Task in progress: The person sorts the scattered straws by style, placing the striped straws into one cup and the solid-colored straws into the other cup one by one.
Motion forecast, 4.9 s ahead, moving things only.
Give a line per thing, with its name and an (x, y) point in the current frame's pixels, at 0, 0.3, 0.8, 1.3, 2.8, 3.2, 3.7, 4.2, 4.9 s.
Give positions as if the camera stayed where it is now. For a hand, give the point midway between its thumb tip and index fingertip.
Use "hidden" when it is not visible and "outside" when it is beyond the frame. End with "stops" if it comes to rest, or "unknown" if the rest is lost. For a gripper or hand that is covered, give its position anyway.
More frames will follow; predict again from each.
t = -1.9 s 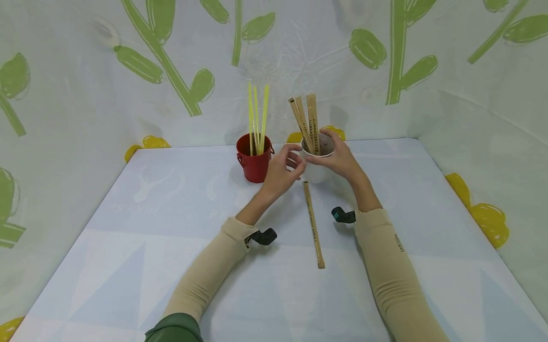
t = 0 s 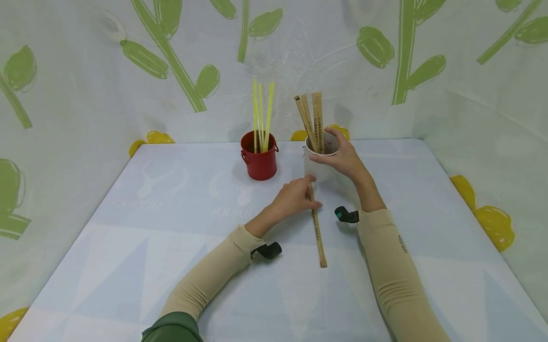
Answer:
brown paper-wrapped straw: (317, 224) (316, 224) (309, 225) (299, 224) (289, 218) (289, 215) (291, 210) (297, 203) (308, 159)
left hand: (318, 193) (316, 195) (311, 196) (306, 198) (304, 200) (304, 198) (305, 193) (306, 181) (308, 140)

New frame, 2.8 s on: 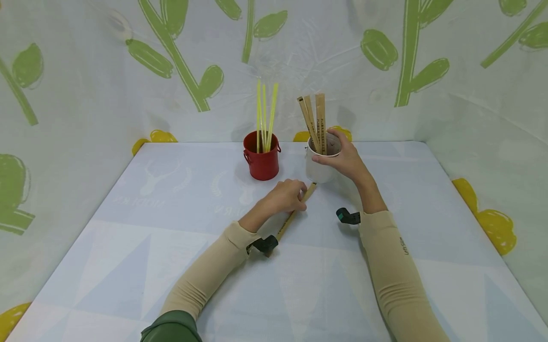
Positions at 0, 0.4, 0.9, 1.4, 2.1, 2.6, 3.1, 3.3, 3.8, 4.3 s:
brown paper-wrapped straw: (290, 219) (291, 215) (293, 211) (299, 203) (311, 160) (310, 124) (311, 104) (312, 107) (316, 116) (317, 120)
left hand: (306, 201) (306, 199) (307, 193) (308, 182) (311, 141) (306, 108) (306, 90) (307, 92) (314, 103) (314, 110)

